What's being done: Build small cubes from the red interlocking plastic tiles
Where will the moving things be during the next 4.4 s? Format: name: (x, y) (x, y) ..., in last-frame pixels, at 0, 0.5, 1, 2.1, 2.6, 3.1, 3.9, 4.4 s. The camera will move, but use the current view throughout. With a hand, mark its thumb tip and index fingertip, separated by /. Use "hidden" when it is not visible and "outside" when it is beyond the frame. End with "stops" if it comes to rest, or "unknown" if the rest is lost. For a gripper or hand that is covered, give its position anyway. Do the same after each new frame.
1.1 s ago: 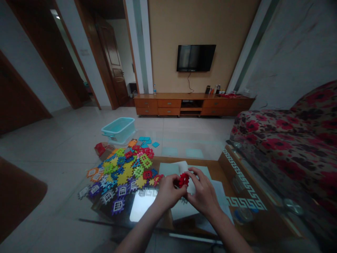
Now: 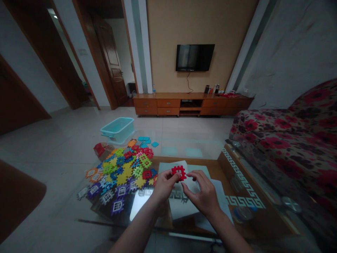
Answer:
red interlocking plastic tile: (179, 173) (180, 173) (180, 173) (181, 172) (187, 163) (183, 152) (179, 151) (178, 151)
left hand: (181, 173)/(179, 178) (182, 174)/(181, 177) (183, 174)/(181, 177) (184, 174)/(182, 177) (194, 182)/(184, 176) (210, 192)/(209, 185) (211, 207)/(209, 195) (213, 210)/(209, 196)
right hand: (187, 182)/(187, 177) (188, 182)/(187, 178) (188, 182)/(187, 178) (188, 181)/(188, 178) (192, 169)/(193, 167) (186, 156)/(187, 155) (181, 154)/(182, 154) (181, 154)/(182, 154)

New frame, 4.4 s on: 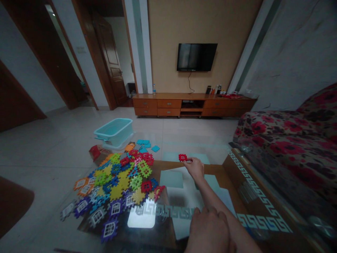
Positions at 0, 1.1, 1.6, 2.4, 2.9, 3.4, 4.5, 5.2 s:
red interlocking plastic tile: (146, 186) (146, 186) (146, 186) (146, 186) (146, 186) (146, 186) (148, 187) (170, 182)
right hand: (186, 161)/(187, 161) (186, 161)/(188, 160) (185, 161)/(187, 161) (186, 161)/(187, 161) (185, 158)/(187, 157) (184, 183)/(182, 180) (179, 203)/(179, 197) (184, 185)/(182, 177)

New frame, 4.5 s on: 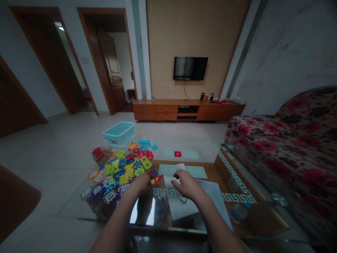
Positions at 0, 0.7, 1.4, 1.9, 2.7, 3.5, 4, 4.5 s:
red interlocking plastic tile: (150, 174) (167, 166) (173, 171) (186, 168) (187, 168) (183, 169) stops
red interlocking plastic tile: (148, 155) (148, 155) (148, 155) (148, 155) (148, 155) (149, 155) (152, 155) (162, 162)
left hand: (151, 185)/(152, 185) (166, 170)/(159, 166) (173, 173)/(168, 169) (155, 168)/(154, 163) (158, 162)/(154, 159) (157, 164)/(155, 160) (156, 159)/(156, 156) (165, 163)/(158, 157)
right hand: (173, 181)/(174, 178) (176, 165)/(176, 162) (174, 169)/(173, 169) (187, 166)/(186, 166) (188, 165)/(187, 167) (185, 166)/(183, 167) stops

